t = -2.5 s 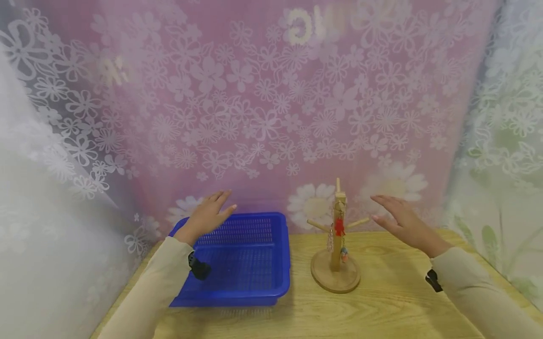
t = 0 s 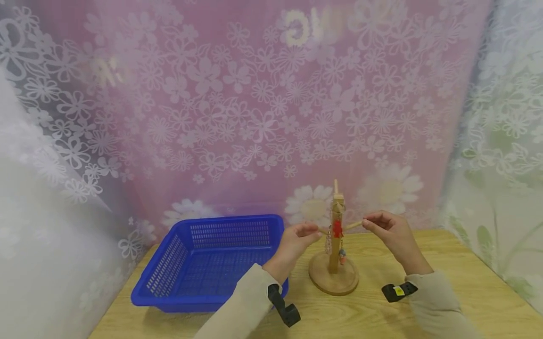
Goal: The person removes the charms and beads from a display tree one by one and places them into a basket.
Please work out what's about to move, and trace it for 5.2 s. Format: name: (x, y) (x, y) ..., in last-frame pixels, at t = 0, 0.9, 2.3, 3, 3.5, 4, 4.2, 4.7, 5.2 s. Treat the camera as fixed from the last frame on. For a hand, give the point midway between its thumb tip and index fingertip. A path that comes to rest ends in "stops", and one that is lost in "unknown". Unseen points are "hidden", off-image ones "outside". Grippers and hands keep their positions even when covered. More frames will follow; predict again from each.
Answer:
pink bead bracelet: (327, 242) (329, 242) (327, 238) (314, 226) (302, 219) (285, 215) (277, 218) (256, 221) (241, 227)
left hand: (326, 230) (336, 241) (333, 234) (319, 219) (307, 210) (288, 207) (281, 209) (259, 214) (245, 220)

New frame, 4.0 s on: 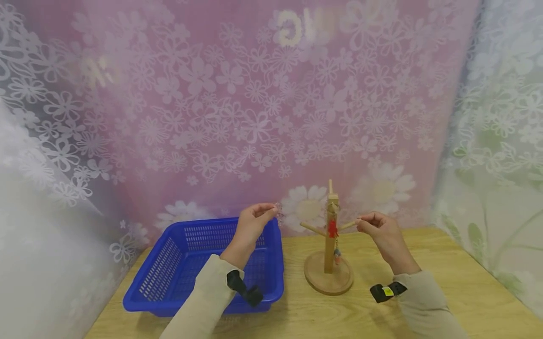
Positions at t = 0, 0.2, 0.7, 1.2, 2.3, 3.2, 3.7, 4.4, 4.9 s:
pink bead bracelet: (280, 216) (272, 219) (251, 222) (236, 228) (231, 265) stops
left hand: (283, 208) (275, 209) (254, 215) (240, 221) (229, 231) (267, 220) (284, 221) (308, 227) (331, 232)

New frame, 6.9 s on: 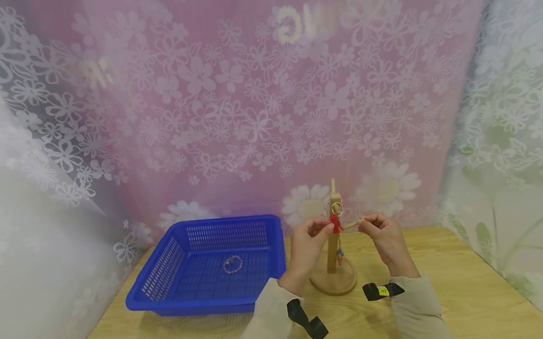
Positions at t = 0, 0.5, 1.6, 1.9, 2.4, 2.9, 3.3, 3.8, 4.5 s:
red figure keychain: (335, 222) (334, 218) (311, 204) (296, 204) (266, 215) (247, 223) (237, 225) (228, 228) (226, 238)
left hand: (338, 225) (336, 219) (314, 206) (297, 205) (268, 215) (249, 223) (240, 225) (232, 228) (229, 238)
right hand: (362, 223) (362, 222) (363, 223) (363, 223) (363, 224) (365, 228) (364, 231) (360, 232) (353, 186)

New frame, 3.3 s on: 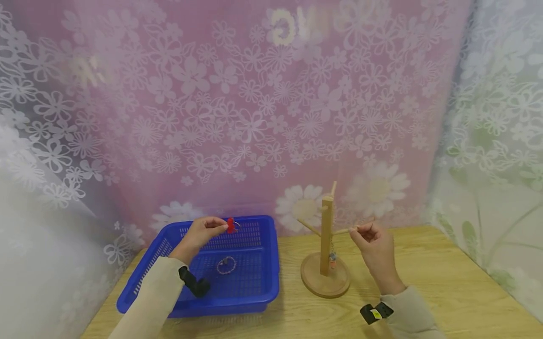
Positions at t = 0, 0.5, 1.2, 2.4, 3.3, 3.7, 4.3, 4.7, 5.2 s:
red figure keychain: (232, 225) (222, 229) (220, 238) (214, 270) stops
blue and orange figure keychain: (333, 259) (333, 259) (333, 259) (333, 259) (333, 259) (333, 259) (333, 259) (333, 259) (315, 251)
left hand: (234, 225) (226, 229) (223, 239) (227, 238) (246, 232) (262, 233) (293, 242) (309, 243) (327, 250)
right hand: (356, 231) (352, 231) (345, 186) (343, 189) (350, 188) (349, 190) stops

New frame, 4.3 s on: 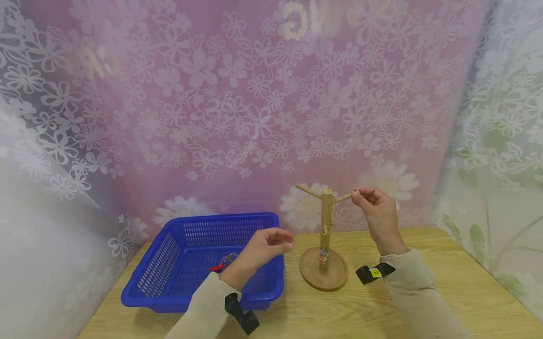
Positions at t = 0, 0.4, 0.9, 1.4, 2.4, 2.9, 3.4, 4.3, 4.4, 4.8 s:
blue and orange figure keychain: (323, 255) (323, 255) (328, 252) (328, 252) (325, 251) (327, 251) (334, 250) (333, 239) stops
left hand: (299, 241) (315, 242) (333, 249) (333, 256) (330, 253) (331, 253) (336, 251) (333, 242) (333, 241) (332, 237)

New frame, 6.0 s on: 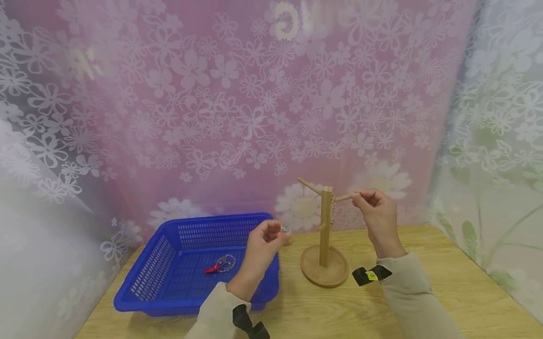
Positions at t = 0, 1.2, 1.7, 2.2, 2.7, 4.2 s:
blue and orange figure keychain: (285, 231) (250, 231) (239, 233) (227, 234) (222, 235) (210, 237)
left hand: (294, 230) (257, 227) (245, 228) (234, 231) (230, 232) (217, 235)
right hand: (358, 195) (355, 203) (352, 206) (350, 212) (346, 208) (350, 225)

